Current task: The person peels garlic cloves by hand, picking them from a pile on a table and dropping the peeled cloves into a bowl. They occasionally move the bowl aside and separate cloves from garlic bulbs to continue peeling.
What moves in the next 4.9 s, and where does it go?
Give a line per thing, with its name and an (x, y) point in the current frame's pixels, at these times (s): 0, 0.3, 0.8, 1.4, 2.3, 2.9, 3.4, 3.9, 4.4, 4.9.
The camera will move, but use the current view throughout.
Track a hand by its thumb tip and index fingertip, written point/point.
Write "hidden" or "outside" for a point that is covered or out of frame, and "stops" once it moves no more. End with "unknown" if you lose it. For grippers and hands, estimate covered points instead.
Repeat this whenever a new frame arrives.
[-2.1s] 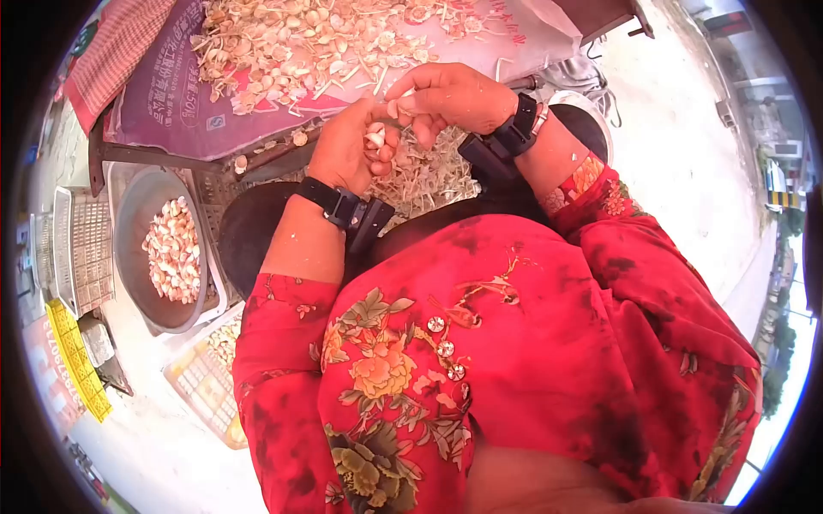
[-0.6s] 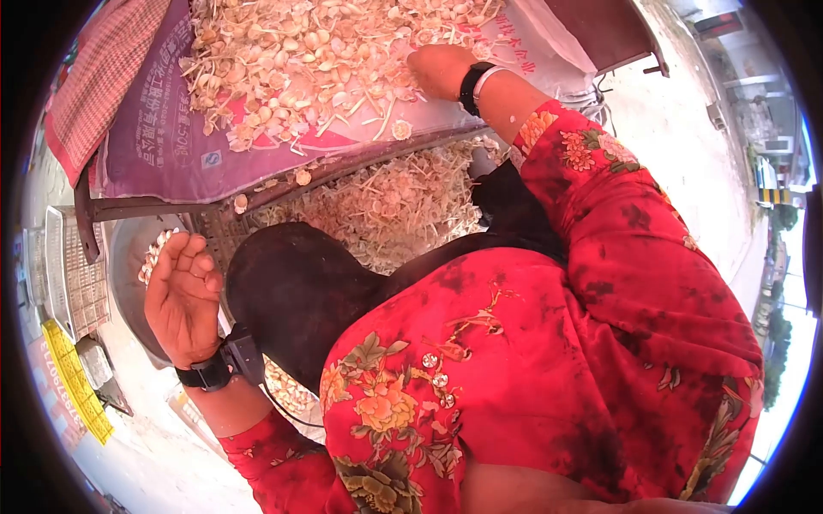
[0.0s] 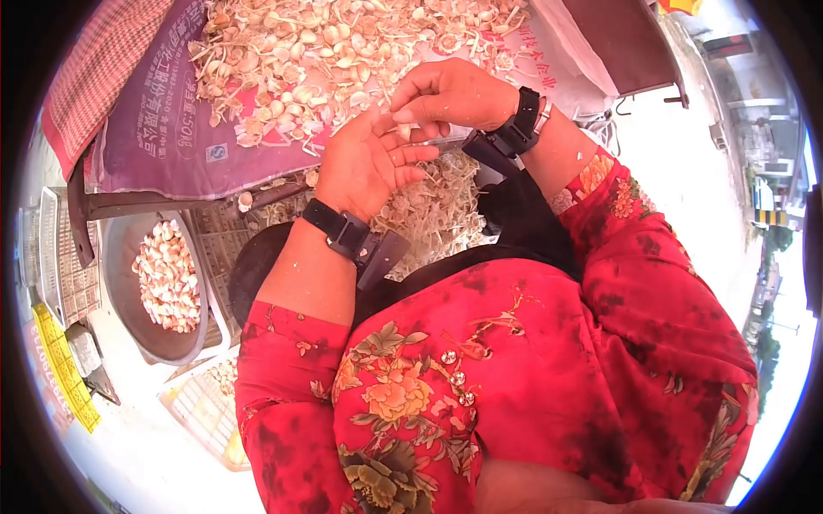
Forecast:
handful of garlic cloves: (404, 130) (379, 145) (387, 145) (394, 137) (394, 140) (405, 151) (393, 143) (383, 138) (383, 146) (386, 149)
left hand: (378, 106)/(415, 119) (374, 112)/(396, 131) (391, 120)/(405, 132) (399, 112)/(412, 125) (403, 108)/(420, 113) (404, 107)/(430, 122) (397, 115)/(411, 125) (368, 105)/(399, 115) (388, 118)/(401, 123) (390, 121)/(402, 127)
right hand: (408, 114)/(398, 112) (386, 52)/(383, 39) (441, 62)/(435, 63) (455, 73)/(446, 65) (435, 74)/(424, 71) (434, 104)/(419, 99) (405, 71)/(396, 68) (388, 91)/(383, 89) (362, 77)/(364, 72) (378, 55)/(365, 56)

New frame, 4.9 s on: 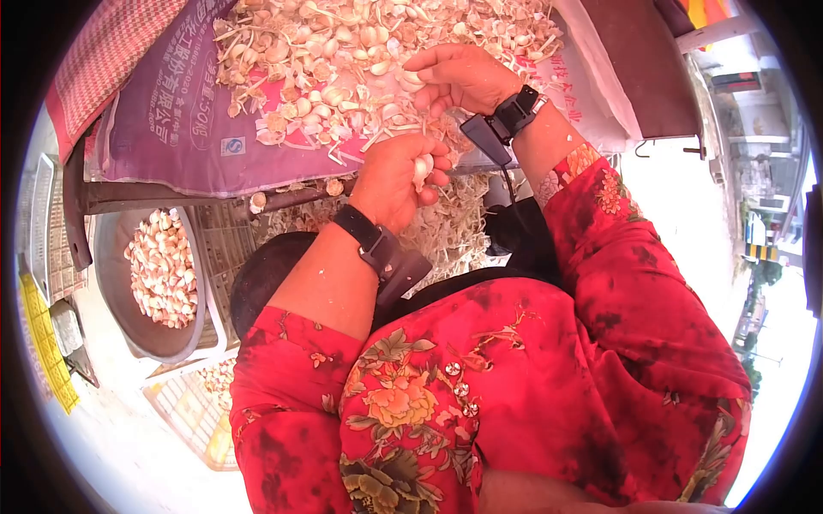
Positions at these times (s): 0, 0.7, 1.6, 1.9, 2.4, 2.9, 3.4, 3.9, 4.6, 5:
handful of garlic cloves: (422, 170) (436, 168) (418, 173) (405, 172) (386, 172) (387, 174) (387, 168) (382, 169) (387, 178) (392, 168)
left hand: (430, 140)/(441, 148) (446, 140)/(453, 151) (419, 114)/(437, 130) (426, 122)/(438, 135) (372, 125)/(404, 147) (389, 128)/(403, 152) (381, 128)/(404, 132) (378, 139)/(401, 132) (387, 147)/(398, 147) (390, 144)/(406, 140)
right hand: (424, 69)/(409, 67) (609, 389)/(539, 420) (458, 103)/(435, 113) (442, 97)/(428, 126) (412, 107)/(405, 111) (386, 68)/(387, 60) (400, 130)/(395, 126) (335, 91)/(323, 79) (372, 88)/(364, 73) (513, 473)/(486, 492)

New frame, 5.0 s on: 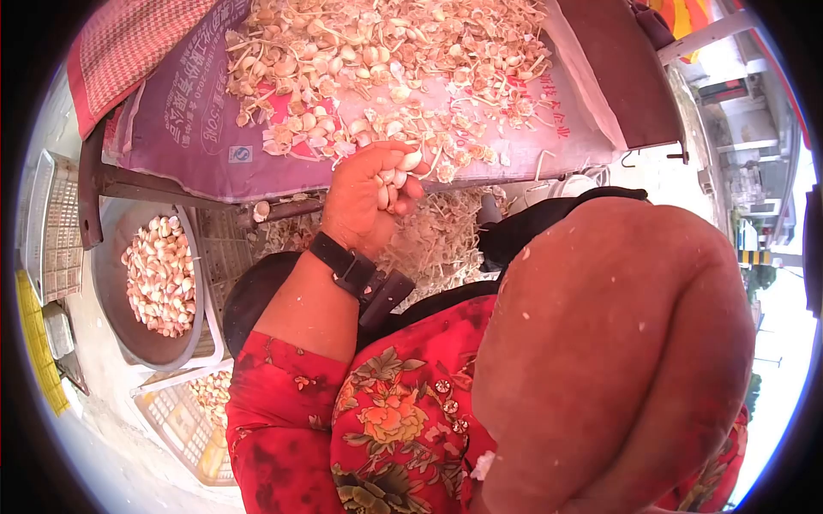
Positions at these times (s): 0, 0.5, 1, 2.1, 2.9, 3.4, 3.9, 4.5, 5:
handful of garlic cloves: (395, 177) (398, 177) (386, 201) (377, 264) (175, 284) hidden hidden hidden hidden
left hand: (394, 154)/(408, 152) (385, 140)/(420, 148) (364, 156)/(410, 167) (362, 218)/(388, 221) (139, 278)/(157, 265) (132, 296)/(147, 268) (356, 170)/(373, 178) (380, 161)/(388, 157) (385, 156)/(385, 156)
right hand: (534, 420)/(517, 419) (564, 493)/(556, 510) outside (372, 234)/(367, 233) (438, 158)/(428, 155) (388, 141)/(384, 136) (371, 135)/(373, 127) (390, 152)/(394, 154) (387, 143)/(398, 165)

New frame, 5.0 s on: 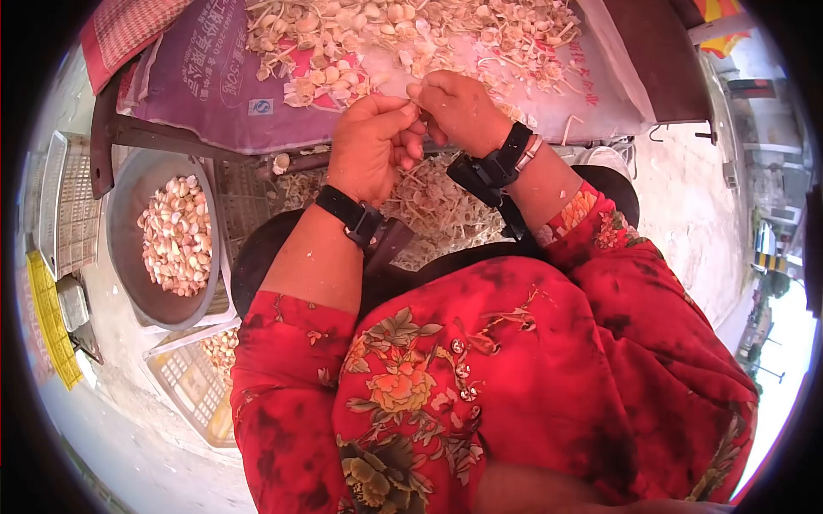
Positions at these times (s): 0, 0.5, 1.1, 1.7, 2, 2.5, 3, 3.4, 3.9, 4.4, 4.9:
handful of garlic cloves: hidden (371, 130) (370, 135) (365, 138) (364, 145) (369, 145) (369, 152) (354, 153) (355, 153) (352, 149) (361, 151)
left hand: (410, 105)/(410, 105) (365, 103)/(381, 110) (360, 104)/(381, 108) (366, 116)/(376, 107) (362, 116)/(373, 111) (366, 113)/(377, 114) (363, 114)/(381, 117) (342, 114)/(366, 124) (334, 112)/(364, 116) (343, 112)/(363, 117) (355, 115)/(373, 121)
right hand: (412, 93)/(423, 115) (428, 93)/(418, 89) (378, 79)/(377, 73) (356, 77)/(350, 69) (365, 75)/(360, 69) (419, 330)/(359, 294) (419, 316)/(367, 286) (347, 80)/(342, 80) (356, 81)/(354, 76) (328, 76)/(330, 70) (365, 76)/(364, 61)

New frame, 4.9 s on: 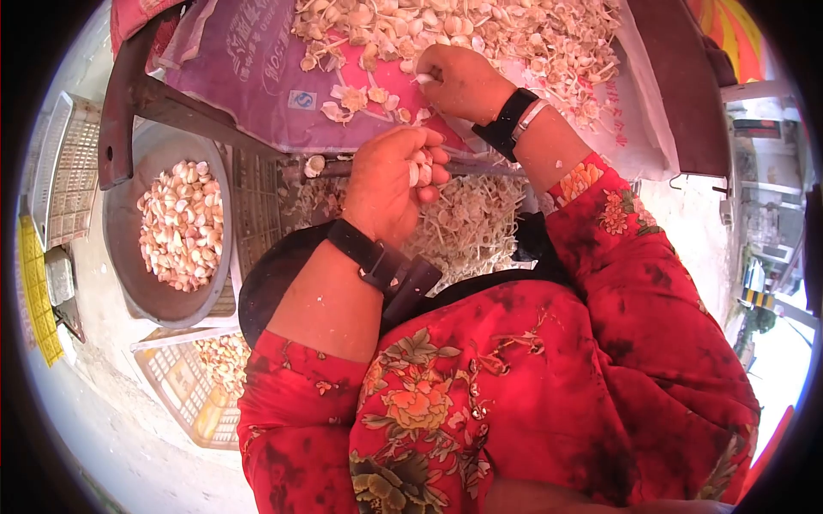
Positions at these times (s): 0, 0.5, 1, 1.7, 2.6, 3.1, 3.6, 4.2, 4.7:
handful of garlic cloves: (419, 170) (435, 167) (444, 169) (430, 166) (397, 152) (395, 144) (411, 158) (439, 177) (435, 141)
left hand: (419, 130)/(435, 140) (439, 133)/(452, 141) (445, 135)/(461, 144) (418, 119)/(449, 137) (372, 109)/(416, 118) (382, 101)/(405, 116) (405, 113)/(423, 127) (445, 134)/(457, 142) (432, 104)/(454, 114)
right hand: (421, 87)/(421, 71) (623, 341)/(604, 296) (666, 382)/(654, 349) (673, 295)/(659, 222) (426, 79)/(412, 71) (369, 45)/(365, 34) (434, 133)/(431, 130) (459, 162)/(470, 157) (520, 93)/(515, 84)

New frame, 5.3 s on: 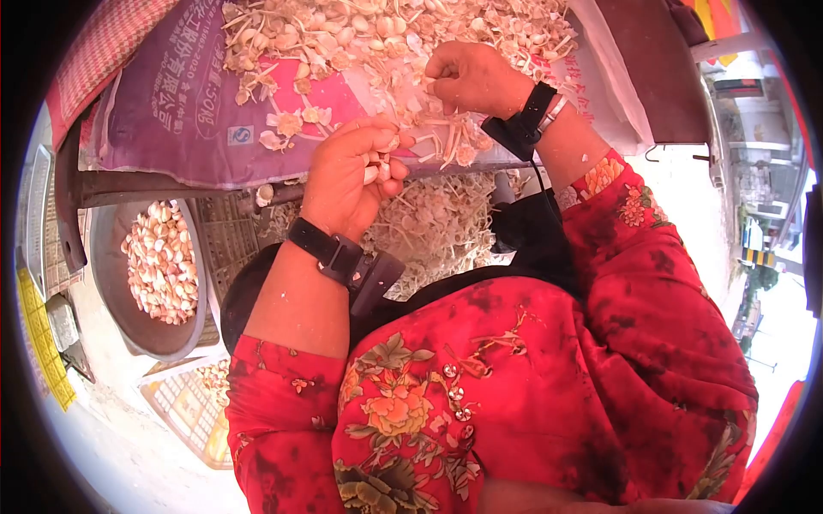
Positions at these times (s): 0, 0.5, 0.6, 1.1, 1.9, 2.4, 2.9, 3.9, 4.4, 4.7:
handful of garlic cloves: (378, 164) (419, 187) (423, 196) (432, 236) (419, 259) (279, 306) (154, 277) hidden hidden hidden
left hand: (384, 126)/(390, 127) (430, 142)/(442, 168) (436, 152)/(449, 179) (440, 196)/(456, 218) (407, 207)/(441, 233) (241, 268)/(275, 277) (133, 281)/(151, 259) (144, 296)/(149, 296) (174, 308)/(172, 284) (177, 301)/(174, 280)
right hand: (430, 86)/(435, 83) (458, 156)/(460, 144) (465, 168)/(468, 156) (473, 209)/(466, 206) (485, 232)/(472, 228) (431, 224)/(433, 223) (400, 202)/(403, 200) (389, 166)/(389, 166) stops

